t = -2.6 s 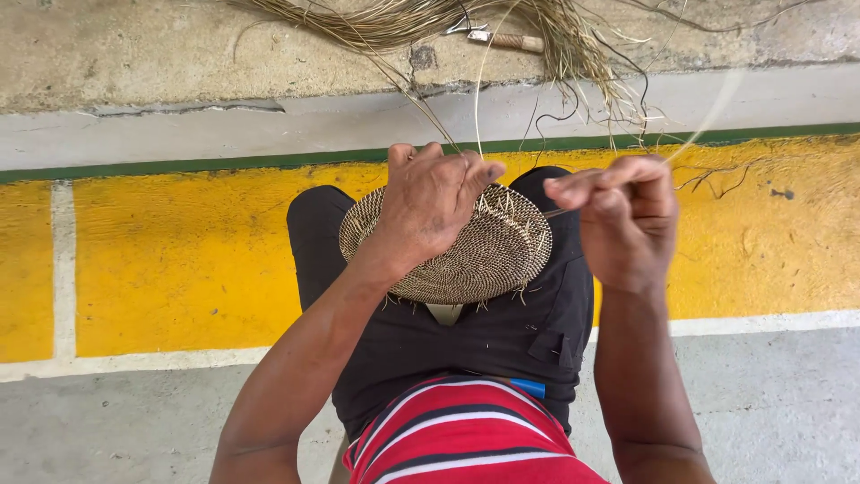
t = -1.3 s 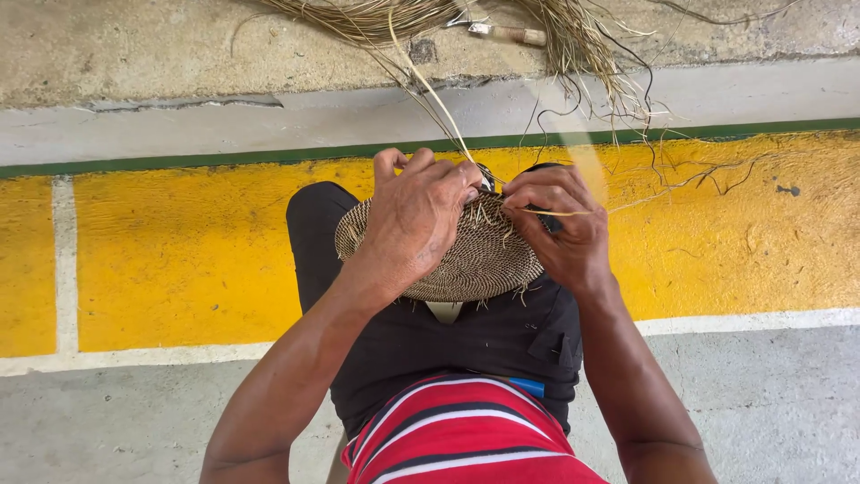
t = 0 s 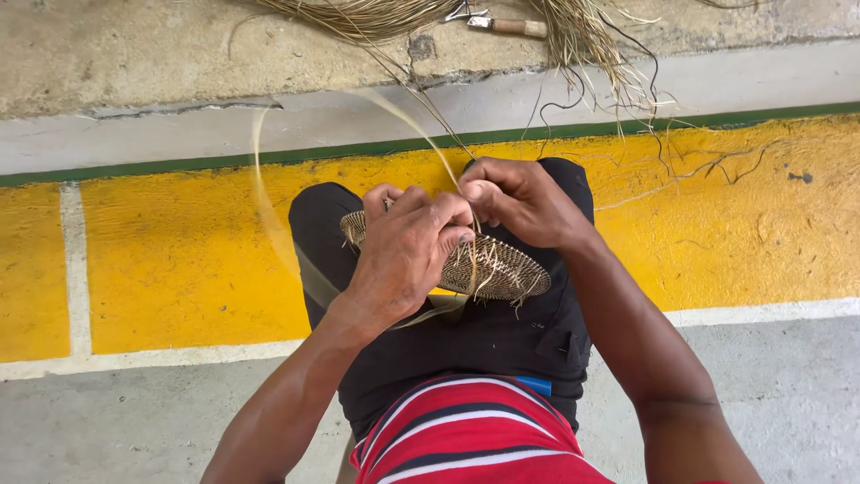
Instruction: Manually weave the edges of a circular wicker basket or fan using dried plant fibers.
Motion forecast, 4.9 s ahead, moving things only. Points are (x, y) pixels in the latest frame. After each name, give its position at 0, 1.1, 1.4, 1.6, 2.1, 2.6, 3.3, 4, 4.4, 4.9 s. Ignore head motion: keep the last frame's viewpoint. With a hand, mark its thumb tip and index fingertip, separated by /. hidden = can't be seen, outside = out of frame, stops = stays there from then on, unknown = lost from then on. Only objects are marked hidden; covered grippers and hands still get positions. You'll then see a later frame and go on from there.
round woven wicker basket: (446, 255) (442, 242) (438, 240) (437, 238) (436, 243) (443, 239) (454, 233) (438, 230) (441, 230) (431, 231)
long pale weaving fiber strand: (343, 91) (501, 237) (461, 343) (472, 333) (504, 165) (525, 104) (481, 52) (561, 192) (449, 127) (419, 82)
left hand: (468, 234)/(471, 226) (466, 232)/(493, 222) (477, 216)/(490, 204) (479, 222)/(491, 207) (472, 210)/(488, 201) (471, 212)/(490, 206) (481, 186)/(487, 180) (472, 164)/(465, 171) (481, 172)/(470, 174) (476, 174)/(472, 176)
right hand: (472, 188)/(468, 198) (553, 82)/(548, 92) (518, 172)/(494, 175) (512, 159)/(513, 177) (517, 154)/(496, 171) outside/(560, 5) (633, 74)/(609, 75) (658, 214)/(621, 208) (691, 252)/(698, 206) (517, 220)/(504, 220)

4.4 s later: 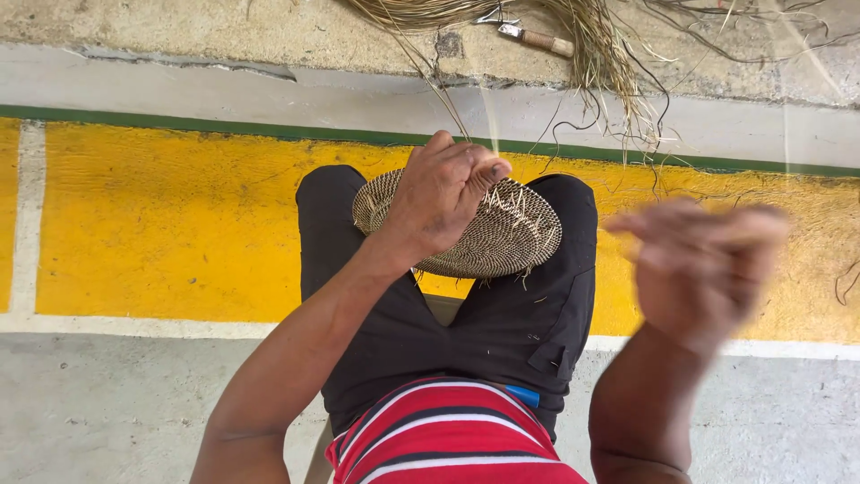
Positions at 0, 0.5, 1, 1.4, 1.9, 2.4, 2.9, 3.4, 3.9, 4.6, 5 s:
round woven wicker basket: (457, 223) (448, 223) (450, 224) (449, 225) (455, 249) (446, 262) (445, 264) (459, 265) (465, 257) (455, 225) (457, 228)
long pale weaving fiber strand: (492, 121) (459, 75) (487, 84) (688, 76) (468, 267) (398, 375) (411, 379) (419, 360) (376, 301) (645, 333) (644, 395)
left hand: (507, 171)/(491, 173) (502, 173)/(494, 175) (477, 193)/(473, 174) (480, 194)/(473, 182) (473, 242)/(472, 209) (425, 278)/(429, 275) (429, 284)/(421, 265) (452, 281)/(462, 264) (474, 256)/(476, 240) (497, 204)/(502, 196) (473, 220)/(513, 199)
right hand: (707, 268)/(721, 225) (533, 223)/(520, 221) (510, 203)/(519, 202) (509, 204)/(515, 202) (501, 263)/(502, 228) (494, 315)/(483, 292) (500, 311)/(476, 289) (500, 293)/(508, 268) (514, 269)/(514, 255) (540, 153)/(536, 151) (538, 213)/(540, 197)

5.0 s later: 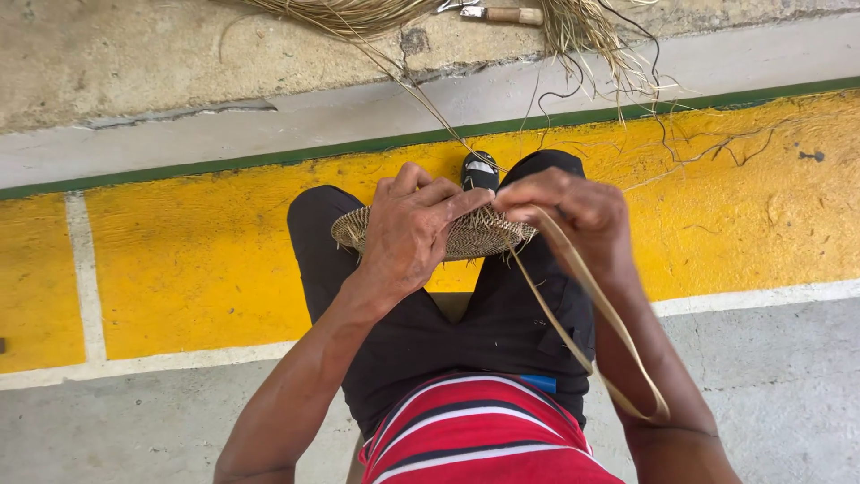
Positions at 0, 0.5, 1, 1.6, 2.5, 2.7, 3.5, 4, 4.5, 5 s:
round woven wicker basket: (435, 230) (447, 228) (455, 221) (448, 213) (438, 210) (441, 212) (437, 217) (432, 215) (433, 214) (441, 227)
long pale weaving fiber strand: (645, 383) (527, 370) (522, 316) (514, 217) (523, 117) (503, 28) (480, 70) (608, 48) (653, 126) (539, 259)
left hand: (452, 218)/(487, 190) (457, 218)/(499, 204) (462, 211)/(507, 191) (457, 193)/(498, 180) (457, 162)/(474, 156) (463, 166)/(480, 160) (471, 158)/(470, 165) (461, 173)/(477, 153) (456, 176)/(476, 155) (454, 208)/(486, 181)
right hand: (511, 202)/(508, 186) (492, 151)/(484, 156) (502, 180)/(494, 172) (494, 142)/(484, 140) outside (620, 106)/(625, 86) (597, 208)/(595, 200) (494, 177)/(501, 174) (477, 185)/(482, 175) (507, 182)/(502, 175)

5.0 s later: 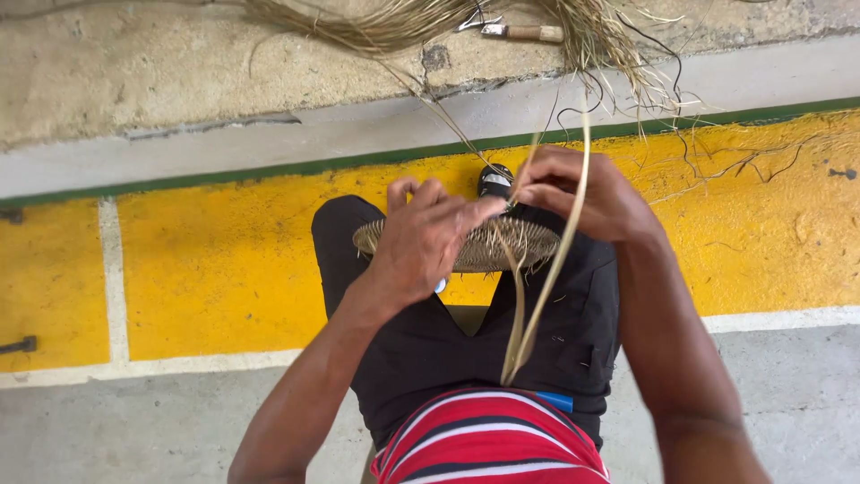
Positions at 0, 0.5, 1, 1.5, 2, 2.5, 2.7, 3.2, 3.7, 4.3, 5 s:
round woven wicker basket: (456, 242) (457, 258) (450, 242) (456, 240) (460, 243) (461, 236) (461, 234) (473, 233) (464, 229) (454, 232) (454, 232)
long pale weaving fiber strand: (554, 276) (548, 364) (607, 187) (567, 191) (588, 258) (507, 115) (544, 209) (552, 179) (567, 122) (437, 119) (636, 77)
left hand: (469, 223)/(500, 198) (464, 262)/(497, 239) (476, 198)/(506, 161) (489, 200)/(497, 195) (492, 209)/(518, 194) (493, 195)/(515, 187) (497, 195)/(517, 186) (496, 198)/(523, 190) (494, 178)/(499, 179) (494, 161)/(477, 190) (473, 186)/(490, 170)
right hand: (522, 198)/(517, 191) (478, 228)/(469, 224) (537, 185)/(524, 179) (523, 136)/(513, 138) (527, 168)/(516, 153) (534, 22)/(518, 34) (520, 156)/(508, 147) unknown

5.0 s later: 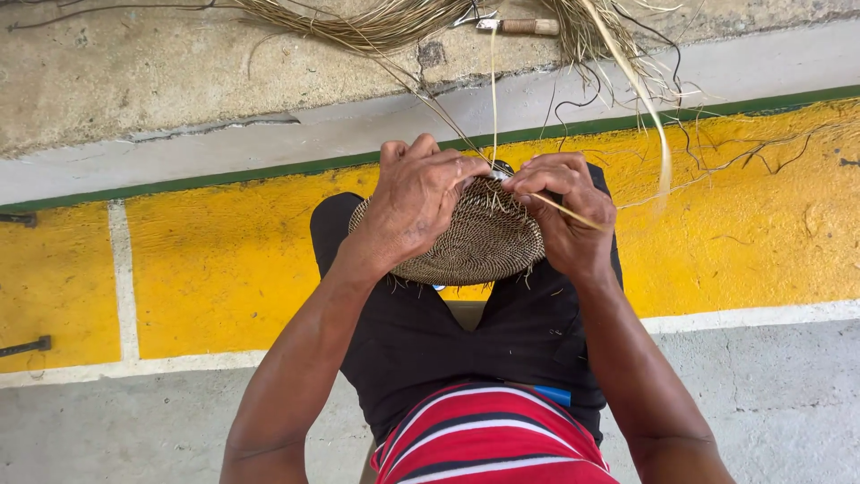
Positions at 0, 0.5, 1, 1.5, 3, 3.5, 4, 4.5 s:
long pale weaving fiber strand: (632, 74) (646, 104) (569, 348) (569, 309) (584, 229) (511, 235) (512, 113) (502, 141)
left hand: (470, 185)/(488, 169) (473, 192)/(491, 170) (470, 236)/(498, 202) (473, 234)/(505, 197) (482, 208)/(505, 196) (489, 203)/(509, 191) (492, 200)/(508, 192) (490, 172)/(489, 172)
right hand: (511, 193)/(518, 188) (489, 197)/(495, 185) (511, 184)/(502, 180) (565, 13)/(564, 27) (504, 157)/(499, 153) (517, 159)/(509, 154) outside unknown

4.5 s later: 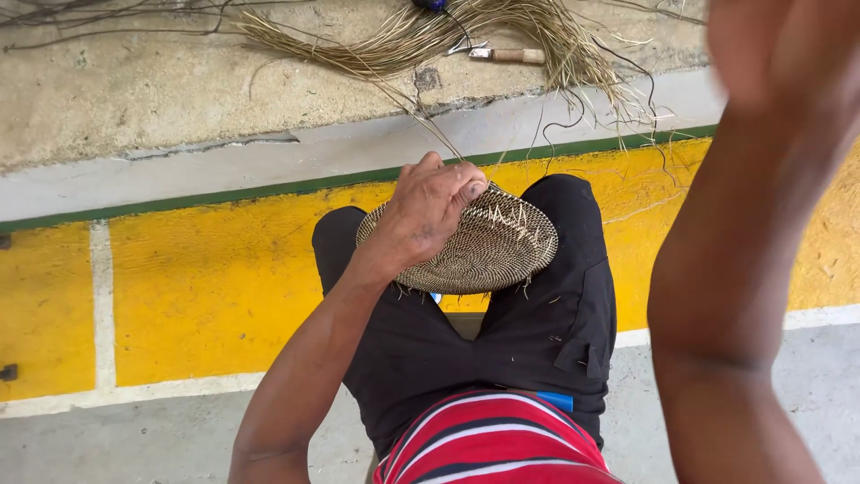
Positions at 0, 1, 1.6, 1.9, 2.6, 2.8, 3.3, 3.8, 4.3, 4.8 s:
long pale weaving fiber strand: (491, 164) (471, 238) (459, 236) (458, 247) (454, 266) (474, 131) (540, 159) (606, 238) (599, 188) (466, 157)
small blue-handled knife: (552, 401) (552, 401) (552, 401) (552, 401) (552, 401) (552, 401) (552, 401) (545, 396) (539, 392) (541, 235)
left hand: (483, 190)/(481, 191) (472, 168)/(474, 193) (466, 181)/(476, 200) (468, 185)/(472, 203) (454, 199)/(476, 193) (261, 178)/(344, 130) (468, 202)/(461, 187) (472, 199)/(451, 196) (476, 227)/(461, 207) (481, 234)/(466, 214)

